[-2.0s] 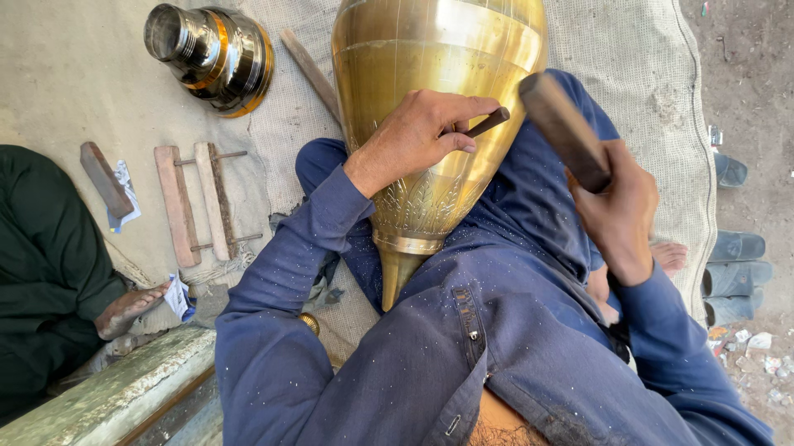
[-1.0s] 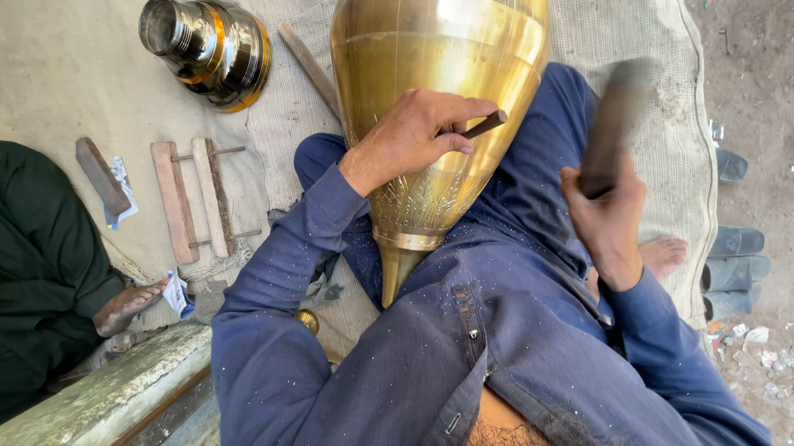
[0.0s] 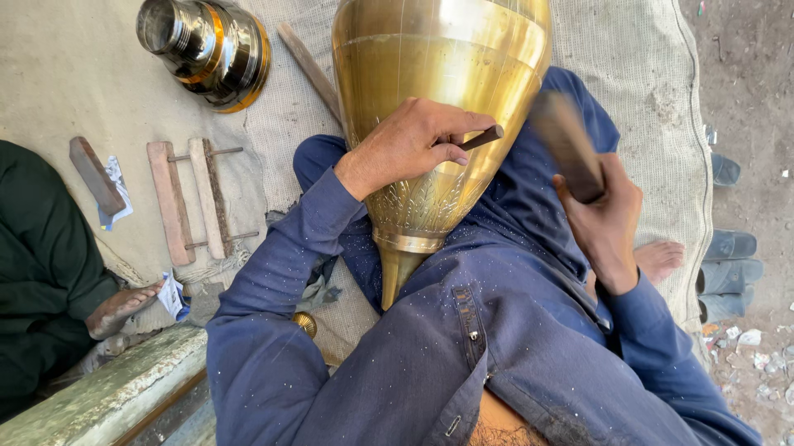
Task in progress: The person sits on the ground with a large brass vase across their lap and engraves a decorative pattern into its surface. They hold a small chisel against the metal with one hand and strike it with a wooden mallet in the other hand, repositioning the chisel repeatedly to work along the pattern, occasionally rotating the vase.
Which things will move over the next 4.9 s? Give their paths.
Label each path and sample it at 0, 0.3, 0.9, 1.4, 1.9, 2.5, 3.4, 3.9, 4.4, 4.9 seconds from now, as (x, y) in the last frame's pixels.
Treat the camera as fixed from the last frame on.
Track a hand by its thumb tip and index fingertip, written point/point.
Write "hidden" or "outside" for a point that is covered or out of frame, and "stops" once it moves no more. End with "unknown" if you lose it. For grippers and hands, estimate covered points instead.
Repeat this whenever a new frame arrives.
small metal chisel: (480, 139) (478, 144) (477, 148) (474, 152) (391, 122) (403, 112) (407, 115) (407, 117) (413, 124) (413, 130)
wooden mallet stick: (571, 151) (620, 155) (602, 158) (598, 163) (567, 110) (530, 63) (530, 70) (474, 72) (521, 91) (513, 98)
left hand: (467, 160)/(494, 121) (463, 165)/(494, 128) (463, 166)/(492, 131) (463, 165)/(489, 132) (412, 126)/(384, 98) (419, 120)/(400, 85) (425, 123)/(396, 84) (424, 125)/(400, 90) (427, 128)/(405, 101) (428, 135)/(407, 103)
right hand: (555, 180)/(582, 176) (566, 171)/(586, 176) (559, 176)/(585, 176) (555, 177)/(579, 175) (549, 167)/(574, 125) (514, 101)/(469, 34) (486, 97)/(441, 47) (466, 104)/(429, 43) (484, 115)/(440, 66) (480, 125)/(435, 75)

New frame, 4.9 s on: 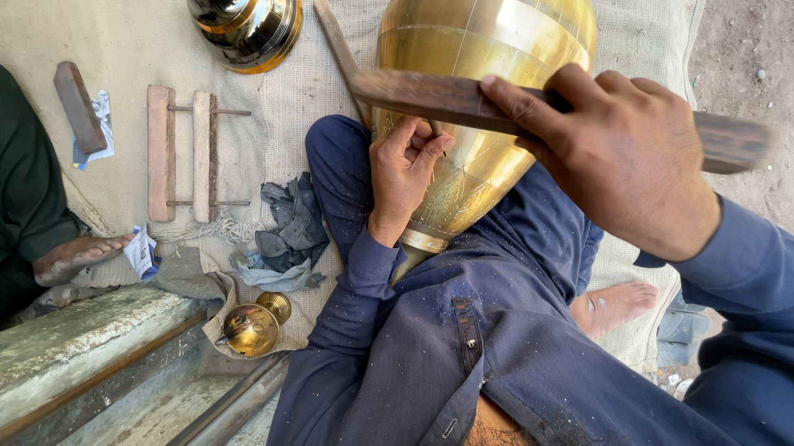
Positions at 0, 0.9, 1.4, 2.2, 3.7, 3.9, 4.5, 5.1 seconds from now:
small metal chisel: (437, 130) (436, 134) (437, 135) (438, 142) (429, 142) (409, 123) (426, 113) (427, 118)
wooden mallet stick: (558, 116) (527, 114) (536, 125) (527, 125) (565, 138) (572, 111) (532, 71) (525, 81)
left hand: (450, 138)/(437, 102) (450, 145)/(433, 108) (452, 146)/(434, 115) (453, 149)/(438, 136) (445, 150)/(436, 146) (430, 133)/(411, 105) (441, 125)/(423, 87) (442, 129)/(424, 93)
right hand: (517, 136)/(488, 78) (510, 150)/(494, 84) (515, 155)/(498, 92) (514, 166)/(500, 95) (538, 172)/(522, 100) (551, 137)/(543, 56) (519, 95)/(489, 22) (510, 122)/(488, 39)

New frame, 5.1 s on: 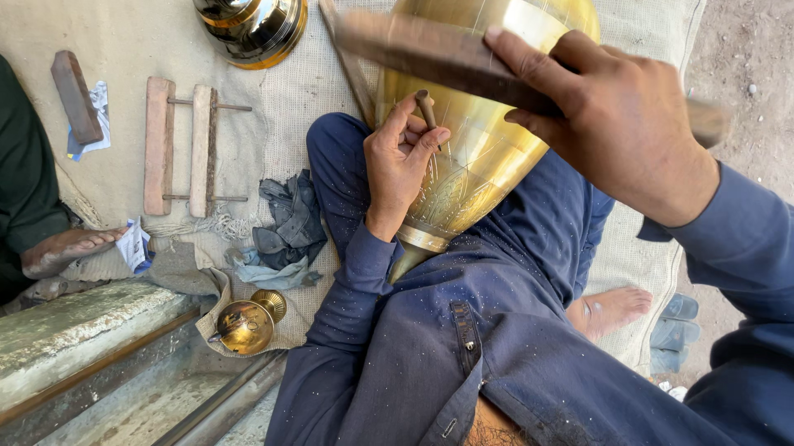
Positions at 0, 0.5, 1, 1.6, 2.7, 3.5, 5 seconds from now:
small metal chisel: (429, 118) (432, 123) (434, 126) (434, 130) (435, 138) (435, 141) (438, 149)
wooden mallet stick: (531, 79) (565, 109) (572, 101) (570, 117) (577, 124) (569, 136) (562, 139)
left hand: (444, 129)/(427, 92) (445, 134)/(430, 102) (447, 137)/(432, 101) (446, 141)/(433, 109) (449, 149)/(434, 116) (449, 152)/(436, 127) (449, 163)/(442, 136)
right hand: (514, 121)/(496, 36) (524, 146)/(492, 72) (521, 127)/(497, 66) (525, 139)/(498, 77) (531, 152)/(506, 88) (533, 160)/(506, 102) (533, 174)/(516, 108)

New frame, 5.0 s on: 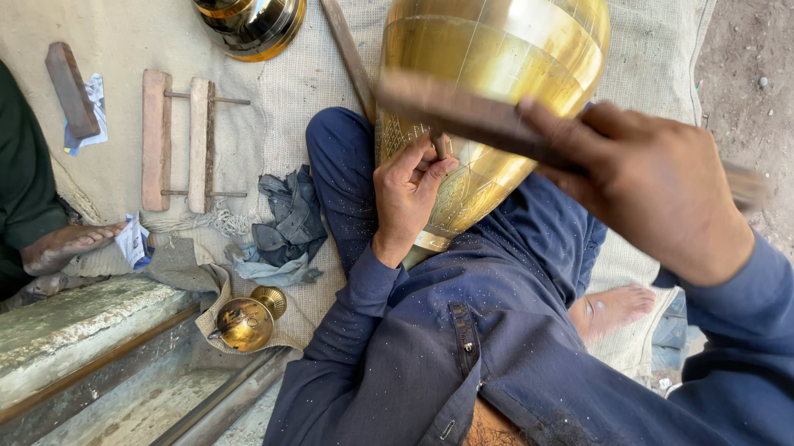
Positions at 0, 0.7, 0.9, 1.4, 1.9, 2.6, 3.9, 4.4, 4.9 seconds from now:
small metal chisel: (440, 146) (437, 102) (449, 97) (455, 97) (456, 99) (456, 101) (456, 109) (454, 111) (454, 118)
wooden mallet stick: (568, 139) (600, 102) (613, 82) (606, 76) (592, 66) (569, 62) (591, 90) (578, 87) (607, 118)
left hand: (451, 161)/(444, 133) (454, 114)/(437, 80) (464, 111)/(451, 68) (469, 112)/(455, 70) (470, 115)/(456, 74) (469, 118)/(456, 78) (469, 126)/(457, 89) (468, 128)/(455, 91) (470, 129)/(458, 98)
right hand: (538, 175)/(521, 107) (581, 117)/(582, 42) (581, 98)/(576, 30) (576, 113)/(551, 30) (552, 109)/(541, 18) (556, 113)/(548, 23) (562, 137)/(549, 57) (564, 135)/(554, 53) (577, 150)/(560, 79)

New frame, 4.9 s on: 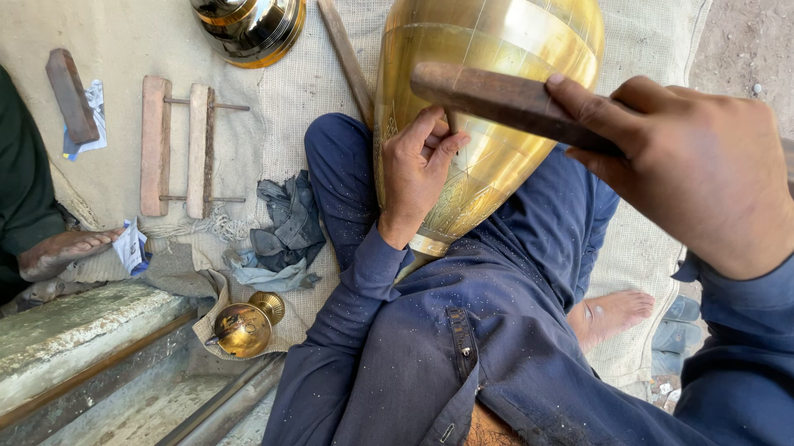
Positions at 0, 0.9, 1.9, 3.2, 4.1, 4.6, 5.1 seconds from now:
small metal chisel: (452, 124) (433, 121) (451, 118) (458, 126) (457, 132) stops
wooden mallet stick: (603, 124) (604, 106) (616, 81) (610, 79) (601, 76) (617, 100) (615, 101)
left hand: (468, 135)/(456, 104) (449, 131)/(438, 107) (466, 135)/(454, 97) (470, 142)/(459, 108) (468, 148)/(459, 114) (470, 150)/(460, 120) (471, 153)/(462, 122)
right hand: (574, 155)/(556, 85) (575, 141)/(593, 44) (586, 109)/(589, 35) (599, 103)/(618, 70) (601, 104)/(625, 80) (615, 103)/(626, 82) (616, 112)/(624, 91)

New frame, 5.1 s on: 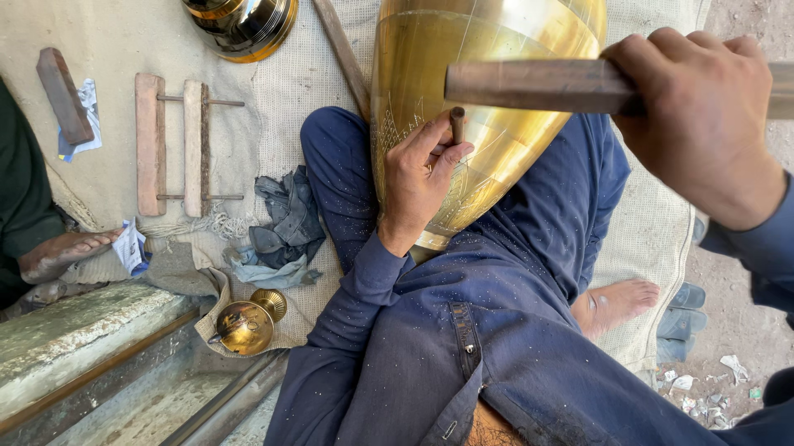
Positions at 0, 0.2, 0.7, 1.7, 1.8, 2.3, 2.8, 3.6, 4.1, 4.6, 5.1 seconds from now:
small metal chisel: (458, 128) (459, 128) (458, 132) (476, 107) (493, 118) (507, 130) (506, 130) (502, 133) (499, 134) (497, 136) (493, 140)
wooden mallet stick: (618, 87) (618, 92) (613, 97) (543, 165) (560, 163) (660, 180) (626, 176) (615, 168) (603, 175) (577, 171) (587, 170)
left hand: (470, 144)/(461, 112) (471, 146)/(460, 113) (470, 150)/(460, 114) (475, 135)/(486, 92) (485, 143)/(509, 100) (494, 147)/(528, 111) (490, 149)/(523, 114) (483, 147)/(517, 116) (484, 151)/(516, 118) (481, 154)/(512, 120) (476, 158)/(505, 126)
right hand: (619, 97)/(627, 76) (622, 97)/(629, 81) (598, 121)/(612, 80) (520, 209)/(550, 197) (526, 211)/(554, 196) (569, 212)/(595, 207) (556, 216)/(586, 207) (557, 212)/(588, 207) (555, 220)/(590, 205) (560, 220)/(596, 210) (555, 219)/(592, 203)

